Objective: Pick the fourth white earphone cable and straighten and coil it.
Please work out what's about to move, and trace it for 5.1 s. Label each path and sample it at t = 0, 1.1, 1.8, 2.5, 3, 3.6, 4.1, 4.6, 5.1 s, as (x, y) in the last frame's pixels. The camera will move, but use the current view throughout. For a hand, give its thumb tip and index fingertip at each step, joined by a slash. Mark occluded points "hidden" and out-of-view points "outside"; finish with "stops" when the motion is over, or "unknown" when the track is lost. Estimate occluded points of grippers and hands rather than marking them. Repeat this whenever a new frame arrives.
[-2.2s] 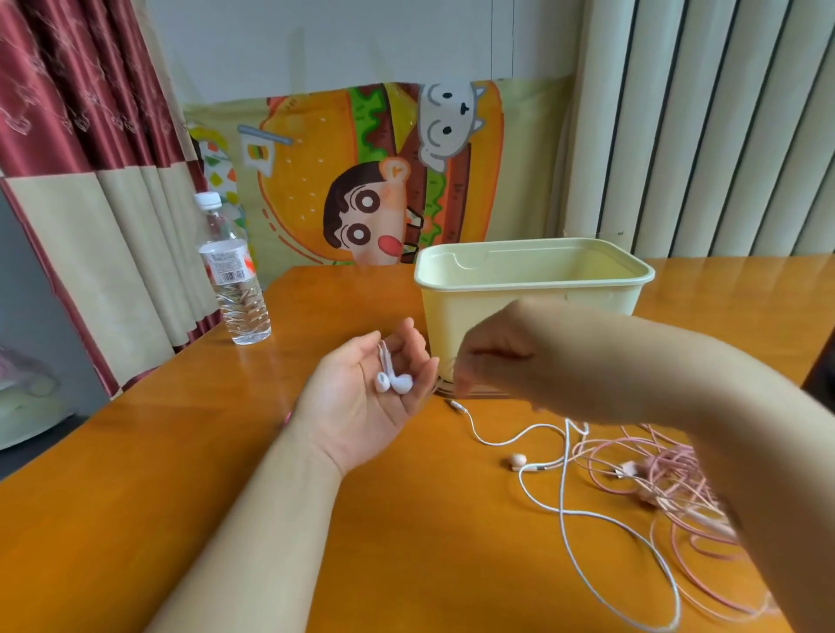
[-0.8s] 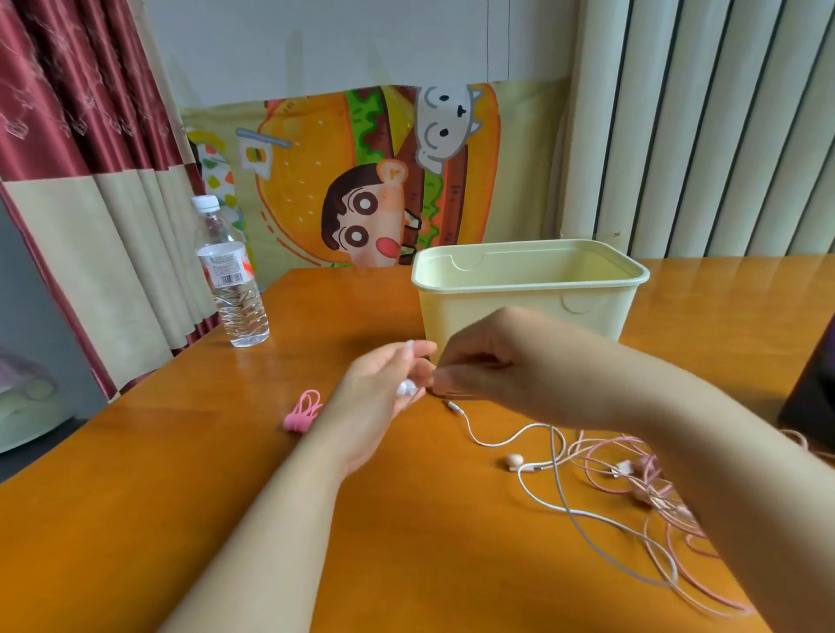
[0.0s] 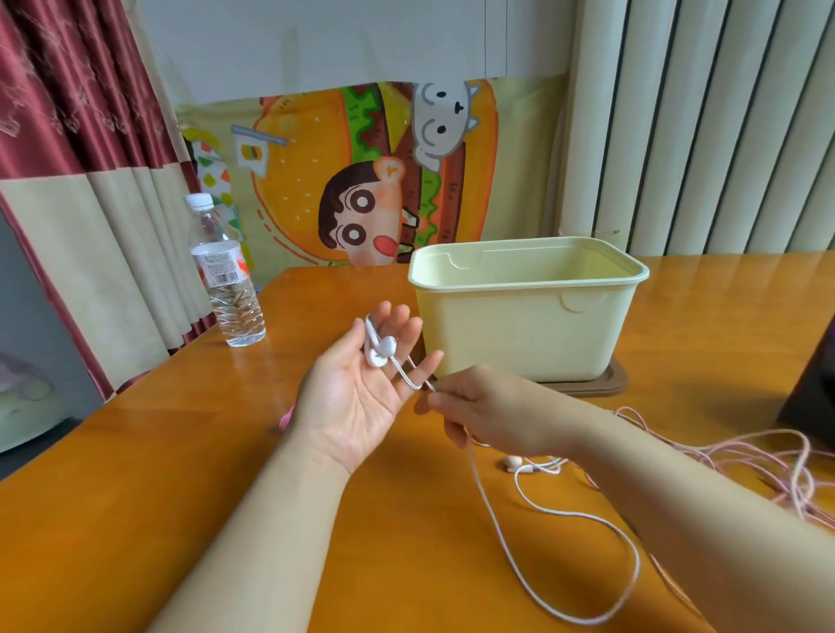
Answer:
white earphones: (424, 385) (415, 379) (383, 364) (389, 345) (440, 372) (429, 381) (391, 354) (433, 394) (432, 392)
left hand: (371, 311)/(396, 301) (391, 311)/(406, 314) (364, 317)/(398, 318) (354, 308)/(390, 293) (426, 319)/(447, 346) (429, 335)/(468, 360) (368, 295)/(385, 307) (441, 346)/(469, 391) (428, 332)/(419, 372)
right hand: (425, 388)/(420, 422) (440, 376)/(432, 406) (419, 386)/(436, 428) (428, 405)/(427, 437) (449, 301)/(457, 343) (432, 358)/(461, 391) (426, 364)/(426, 397) (443, 343)/(458, 364) (441, 353)/(421, 382)

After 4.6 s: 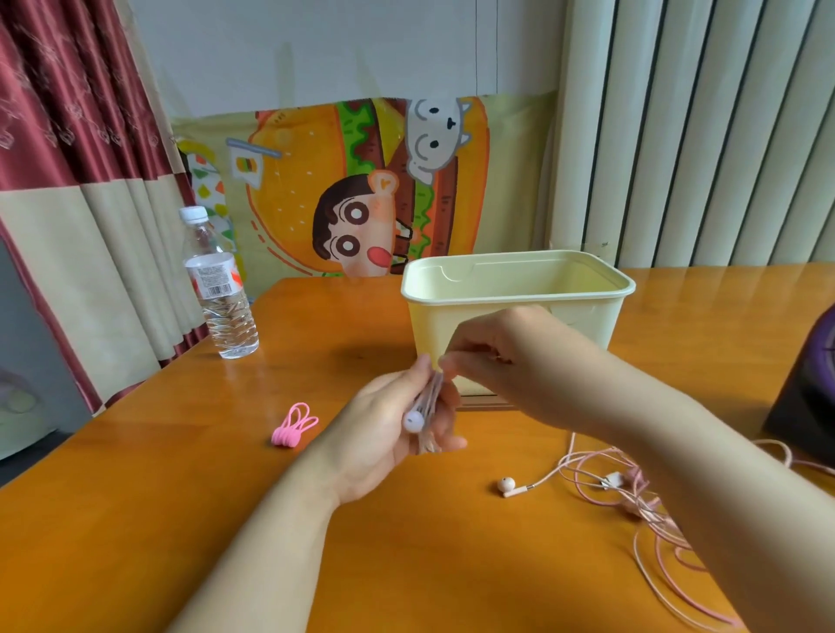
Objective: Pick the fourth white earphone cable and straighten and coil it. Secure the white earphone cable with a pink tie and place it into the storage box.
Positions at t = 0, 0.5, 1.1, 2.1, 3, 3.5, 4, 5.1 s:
white earphones: (425, 407) (424, 406) (433, 429) (439, 343) (380, 422) (423, 337) (346, 294) (276, 403)
left hand: (433, 360)/(460, 403) (420, 346)/(411, 385) (432, 364)/(419, 404) (414, 318)/(446, 331) (463, 364)/(486, 435) (428, 318)/(401, 394) (284, 314)/(290, 279) (260, 414)/(274, 422)
right hand: (435, 357)/(450, 377) (433, 366)/(413, 396) (434, 407)/(416, 392) (433, 293)/(419, 295) (384, 336)/(357, 335) (425, 310)/(401, 303) (344, 283)/(318, 279) (276, 438)/(289, 431)

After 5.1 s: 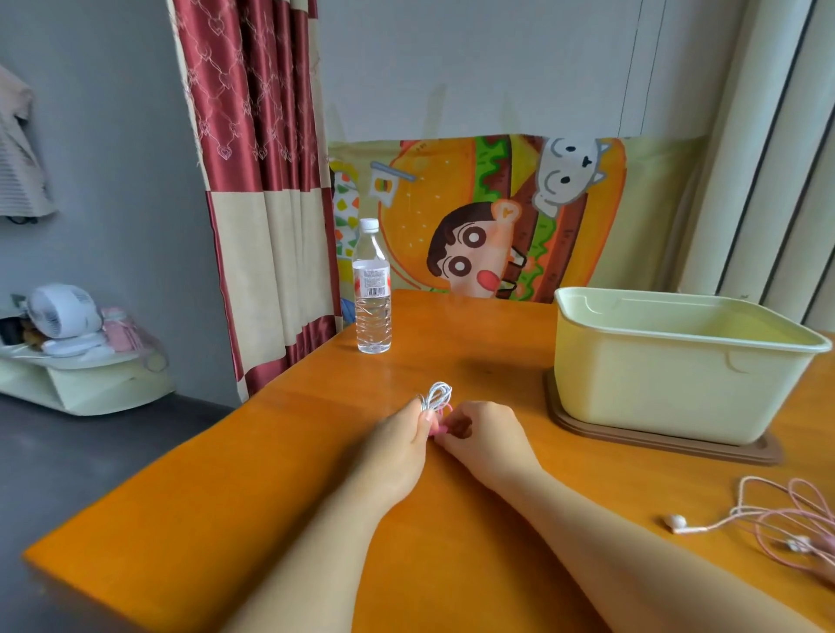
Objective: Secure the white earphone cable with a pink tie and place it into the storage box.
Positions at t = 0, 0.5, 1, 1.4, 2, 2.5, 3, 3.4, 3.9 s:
white earphones: (436, 398) (448, 407) (426, 358) (572, 432) (672, 523) (644, 508) (666, 470) (593, 416) (619, 456)
pink cable tie: (440, 426) (450, 434) (513, 386) (583, 365) (629, 405) (649, 429) (674, 459) (602, 425) (620, 453)
left hand: (425, 405)/(428, 415) (434, 410)/(433, 405) (421, 364)/(447, 392) (582, 407)/(598, 443) (683, 505)/(712, 537) (635, 441)/(683, 501) (688, 450)/(701, 500) (604, 404)/(613, 446) (639, 440)/(634, 484)
right hand: (433, 430)/(441, 426) (445, 427)/(449, 429) (519, 389)/(508, 382) (585, 370)/(611, 381) (603, 399)/(620, 379) (617, 453)/(646, 447) (645, 495)/(581, 454) (597, 436)/(615, 464) (623, 397)/(565, 435)

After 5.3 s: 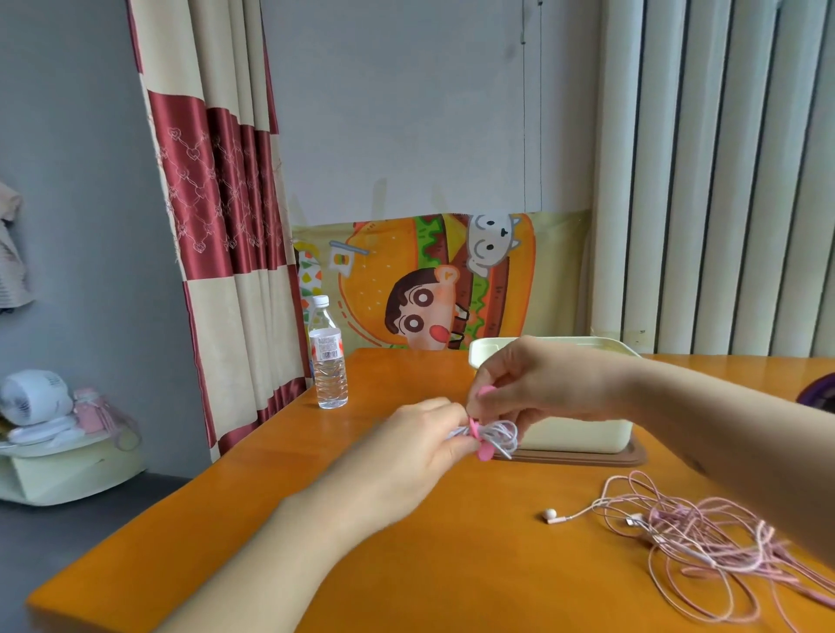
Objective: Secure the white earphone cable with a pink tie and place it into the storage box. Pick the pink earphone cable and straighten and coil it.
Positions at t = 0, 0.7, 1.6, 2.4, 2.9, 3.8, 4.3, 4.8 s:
white earphones: (489, 436) (497, 428) (454, 409) (498, 406) (516, 417) (506, 404) (514, 355) hidden
pink cable tie: (479, 431) (475, 420) (469, 408) (516, 394) (529, 410) (525, 394) (527, 357) hidden
left hand: (486, 430)/(473, 447) (489, 415)/(485, 396) (465, 391)/(488, 399) (507, 388)/(524, 389) (525, 385)/(542, 398) (522, 388)/(525, 383) (494, 342)/(510, 354) (509, 389)/(507, 353)
right hand: (468, 417)/(468, 423) (468, 416)/(478, 421) (464, 419)/(458, 404) (504, 396)/(498, 394) (506, 380)/(504, 382) (506, 360)/(507, 363) (531, 332)/(536, 329) (553, 346)/(558, 342)

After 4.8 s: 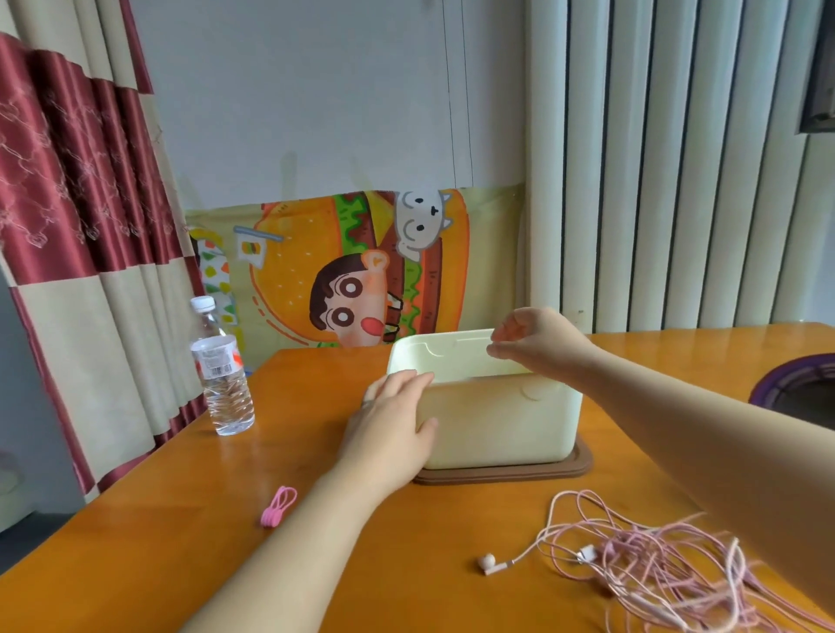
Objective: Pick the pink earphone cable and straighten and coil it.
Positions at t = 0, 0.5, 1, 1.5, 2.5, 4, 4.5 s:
pale pink earphones: (620, 561) (620, 561) (597, 559) (446, 398) (465, 318) (439, 315) (449, 373)
darker pink earphones: (678, 574) (678, 574) outside outside outside stops
left hand: (435, 408)/(432, 361) (550, 522)/(568, 506) (586, 551)/(590, 563) (355, 411)/(391, 416) (389, 377)/(413, 385) (386, 363)/(403, 365) (391, 364)/(412, 370)
right hand: (486, 349)/(492, 344) (592, 550)/(573, 539) (649, 598)/(648, 598) (577, 352)/(561, 374) (572, 295)/(559, 254) (472, 289)/(461, 290) (436, 357)/(439, 370)

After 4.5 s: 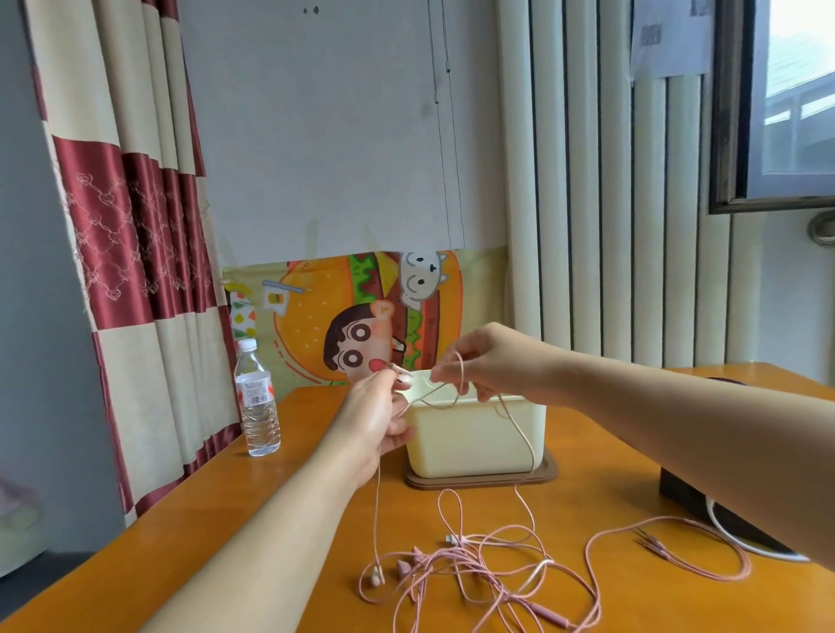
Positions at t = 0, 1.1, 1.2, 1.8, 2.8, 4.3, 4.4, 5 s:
pale pink earphones: (437, 389) (426, 353) (427, 353) (379, 366) (418, 353) (397, 397) (390, 402) (324, 507)
darker pink earphones: (502, 577) (502, 577) (502, 577) (502, 577) (464, 536) (486, 513) (486, 513) (472, 485)
left hand: (398, 378)/(411, 381) (395, 345)/(408, 366) (373, 337)/(392, 348) (342, 347)/(317, 326) (420, 351)/(443, 374) (399, 374)/(406, 377) (420, 400)/(418, 371) (345, 493)/(338, 513)
right hand: (425, 370)/(427, 379) (480, 354)/(434, 346) (472, 361)/(441, 345) (529, 389)/(525, 419) (464, 343)/(467, 324) (464, 355)/(462, 392) (423, 356)/(422, 401) (426, 532)/(401, 517)

